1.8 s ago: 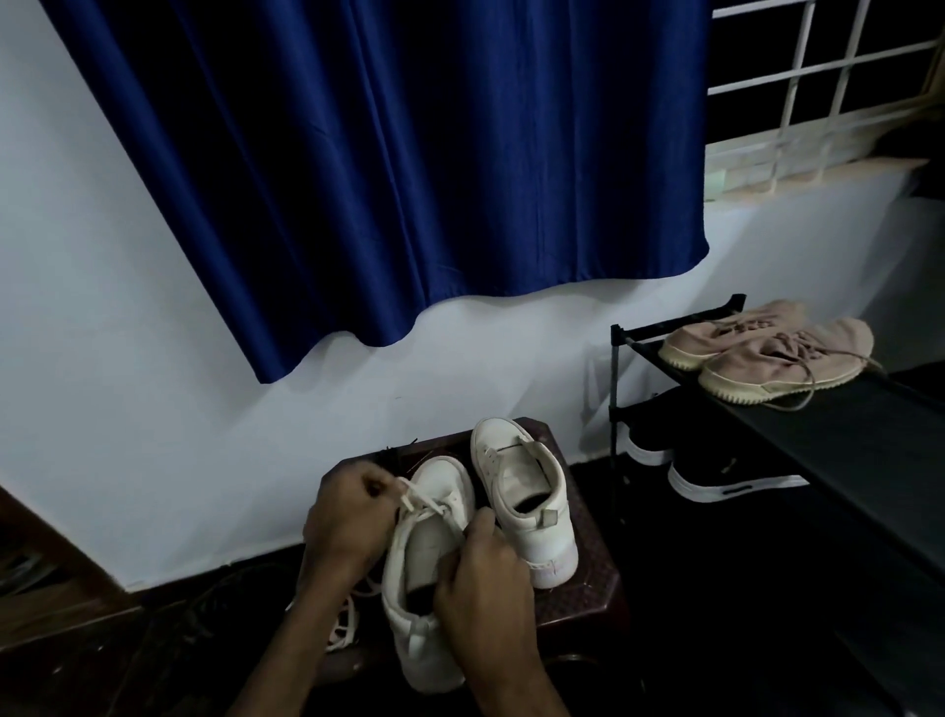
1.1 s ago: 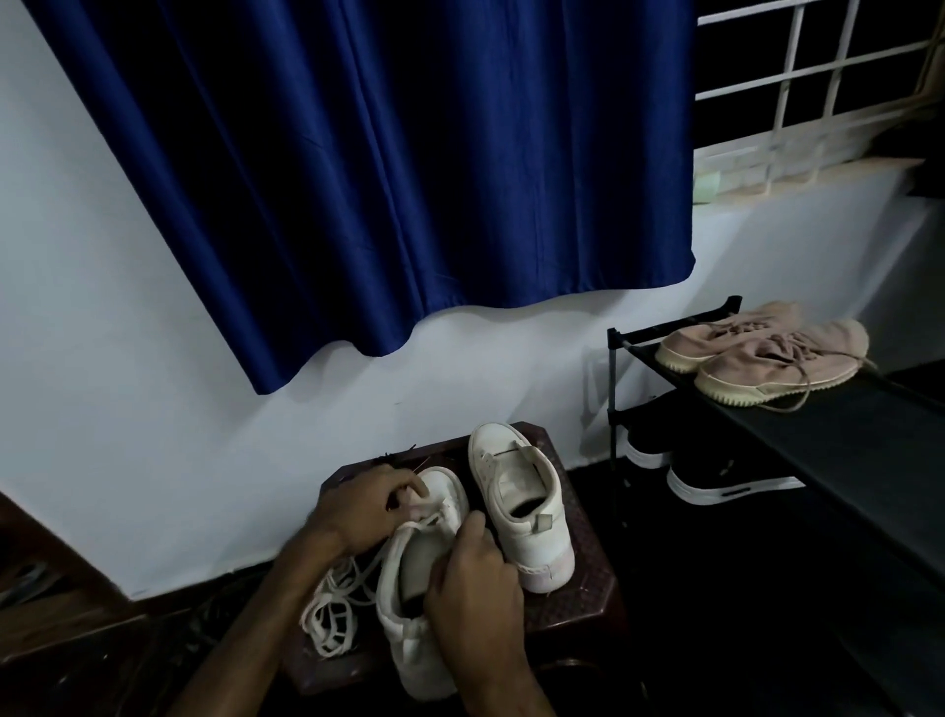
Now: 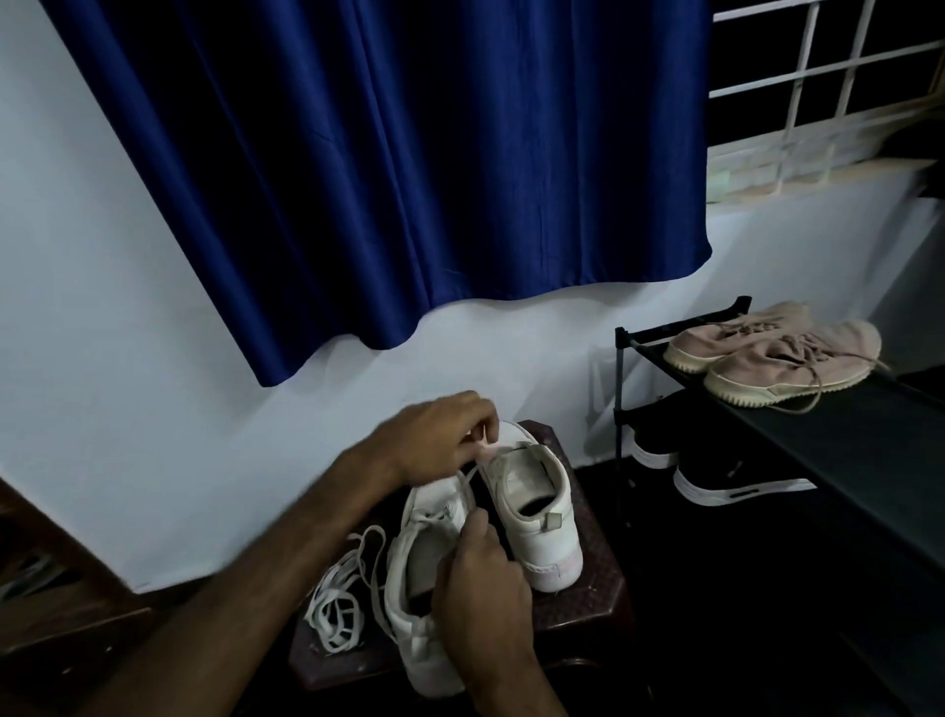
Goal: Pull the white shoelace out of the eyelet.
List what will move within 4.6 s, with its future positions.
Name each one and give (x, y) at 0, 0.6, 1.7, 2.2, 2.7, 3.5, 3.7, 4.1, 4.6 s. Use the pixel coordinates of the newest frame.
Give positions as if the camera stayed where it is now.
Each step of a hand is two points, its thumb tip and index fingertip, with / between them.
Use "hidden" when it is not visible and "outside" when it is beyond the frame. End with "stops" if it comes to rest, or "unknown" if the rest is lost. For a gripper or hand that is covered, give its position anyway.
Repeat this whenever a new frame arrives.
white sneaker: (425, 577) (426, 580) (411, 569) (405, 586) (409, 576) (409, 576) (409, 576) (406, 585) (411, 588)
white shoelace: (455, 488) (448, 499) (384, 499) (430, 528) (390, 487) (399, 503) (365, 512) (423, 528) (361, 534)
left hand: (487, 450)/(494, 435) (435, 493)/(435, 494) (359, 444)/(347, 472) (427, 502)/(432, 504) (343, 436)/(346, 433) (353, 463)/(371, 450) (300, 465)/(313, 457) (410, 513)/(422, 503) (329, 492)/(327, 498)
right hand: (452, 535)/(462, 511) (451, 557)/(468, 536) (424, 628)/(427, 598) (432, 618)/(435, 595) (434, 601)/(436, 585) (438, 616)/(442, 589) (438, 612)/(442, 589) (442, 615)/(443, 589) (454, 617)/(449, 594)

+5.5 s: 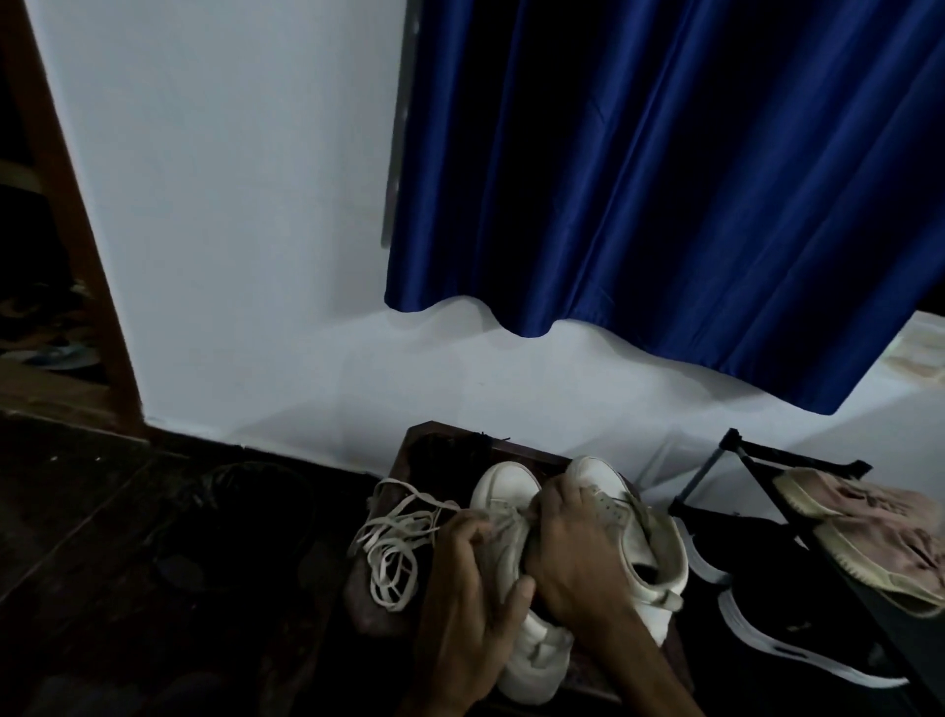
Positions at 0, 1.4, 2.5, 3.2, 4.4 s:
white sneaker: (512, 574) (528, 581) (531, 579) (531, 580) (539, 579)
white shoelace: (450, 507) (486, 512) (493, 512) (494, 513) (539, 514)
left hand: (533, 571)/(502, 525) (516, 569)/(493, 575) (517, 570)/(497, 561) (516, 569)/(499, 560) (514, 562)/(495, 547)
right hand: (534, 517)/(533, 511) (541, 510)/(538, 521) (535, 515)/(527, 505) (531, 517)/(526, 499) (600, 496)/(594, 476)

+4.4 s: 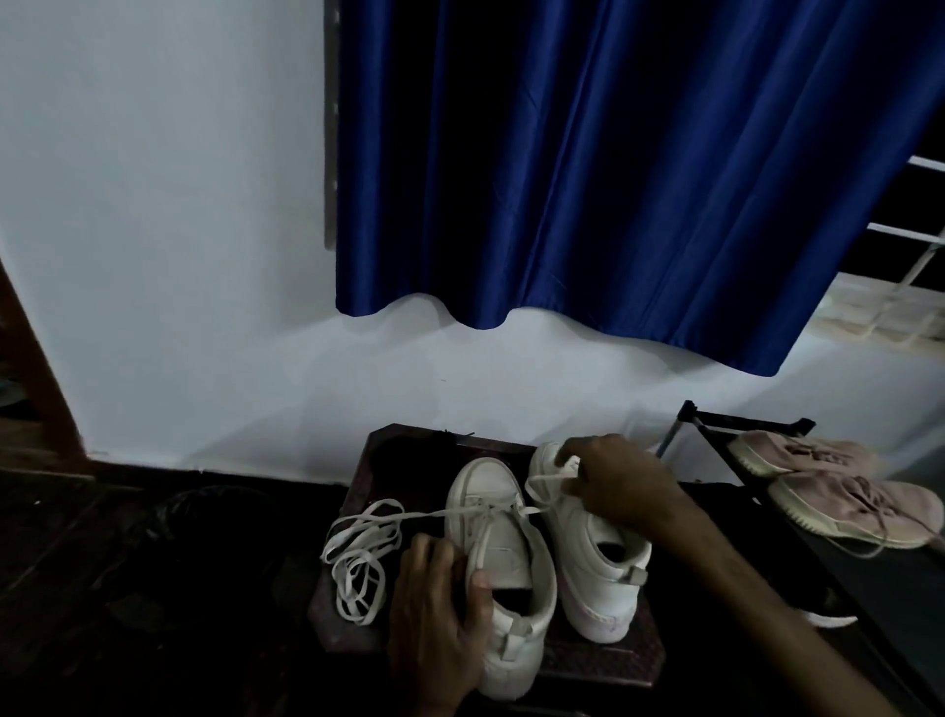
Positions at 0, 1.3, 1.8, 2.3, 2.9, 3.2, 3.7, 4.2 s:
white sneaker: (505, 574) (504, 572) (492, 574) (497, 573) (495, 579) (494, 573) (493, 579) (484, 571)
white shoelace: (502, 507) (523, 499) (548, 512) (514, 492) (546, 506) (476, 473) (545, 515) (416, 495)
left hand: (477, 559)/(459, 546) (490, 460)/(484, 467) (521, 504)/(528, 504) (477, 447)/(485, 445) (523, 489)/(520, 489) (402, 403)/(406, 392) (524, 490)/(525, 495) (348, 407)/(352, 399)
right hand: (562, 482)/(556, 462) (550, 547)/(539, 535) (501, 628)/(524, 602) (498, 638)/(539, 579) (506, 612)/(538, 592) (497, 611)/(536, 594) (502, 614)/(530, 595) (504, 608)/(519, 596)

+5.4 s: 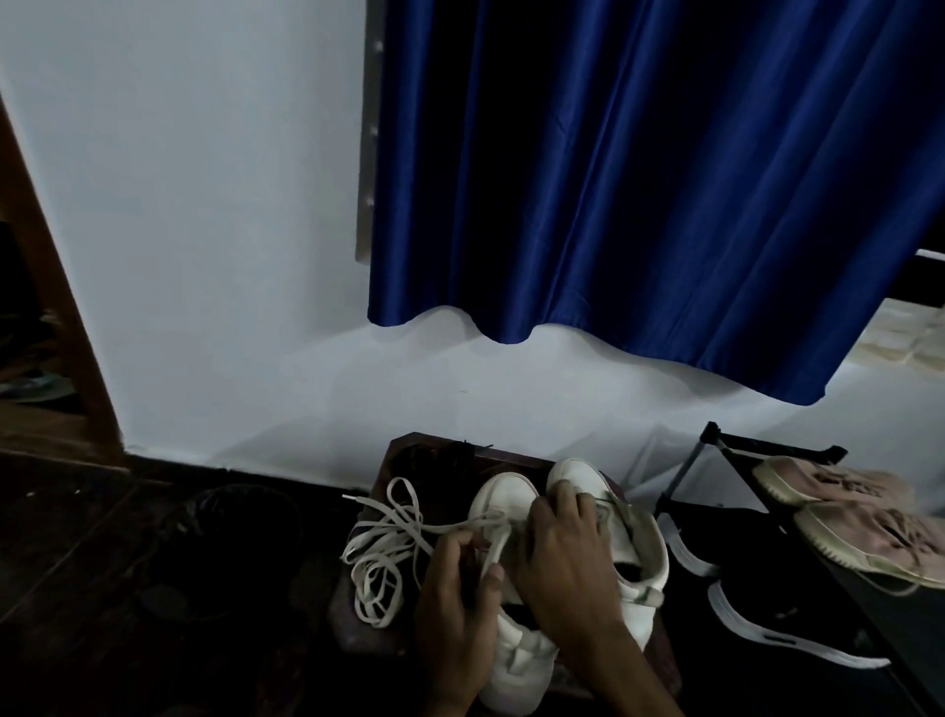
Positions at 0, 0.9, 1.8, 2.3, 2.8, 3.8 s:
white shoelace: (421, 525) (444, 527) (452, 531) (462, 533) (561, 512) (450, 534)
left hand: (497, 567)/(492, 547) (505, 572)/(510, 527) (505, 583)/(522, 534) (505, 583)/(524, 537) (502, 586)/(527, 549) (491, 582)/(520, 545)
right hand: (523, 533)/(536, 532) (517, 532)/(517, 523) (539, 542)/(542, 548) (539, 530)/(531, 522) (693, 455)/(691, 444) (627, 451)/(626, 454)

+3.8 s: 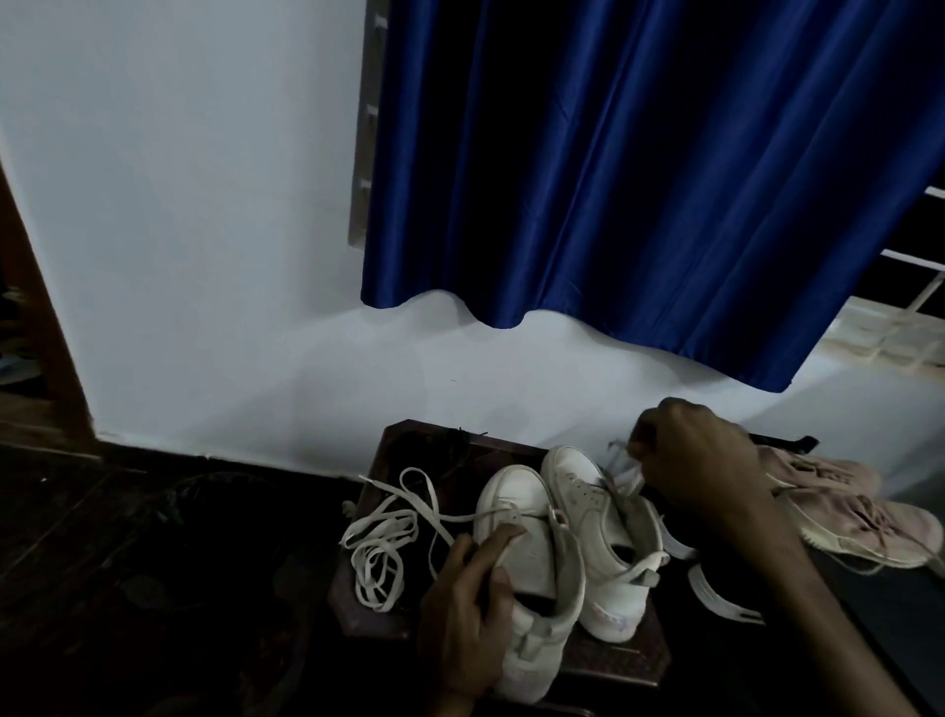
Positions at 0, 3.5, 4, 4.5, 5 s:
white sneaker: (530, 579) hidden (510, 576) (529, 578) (536, 574)
white shoelace: (458, 517) (503, 476) (465, 512) (462, 505) (481, 506)
left hand: (498, 564)/(526, 529) (498, 431)/(509, 429) (459, 505)/(449, 508) (562, 608)/(539, 543) (567, 614)/(538, 563)

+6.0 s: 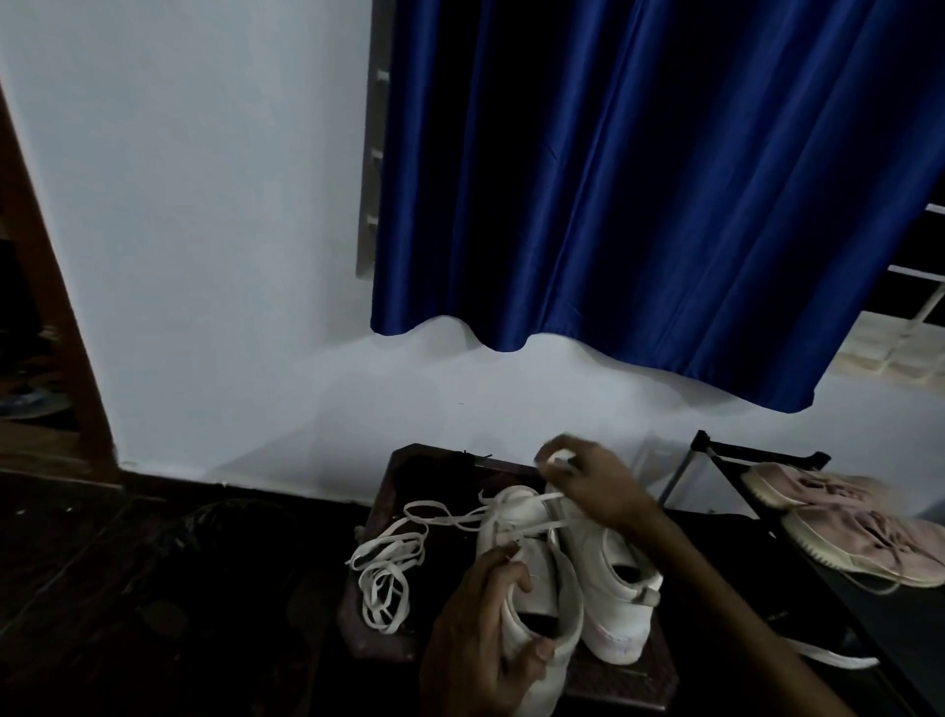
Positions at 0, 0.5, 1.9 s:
white shoelace: (495, 510) (503, 507) (432, 562)
left hand: (559, 634)/(537, 587) (556, 631)/(536, 583) (441, 603)/(379, 556)
right hand: (543, 466)/(540, 468) (588, 472)/(587, 463) (461, 531)/(454, 532)

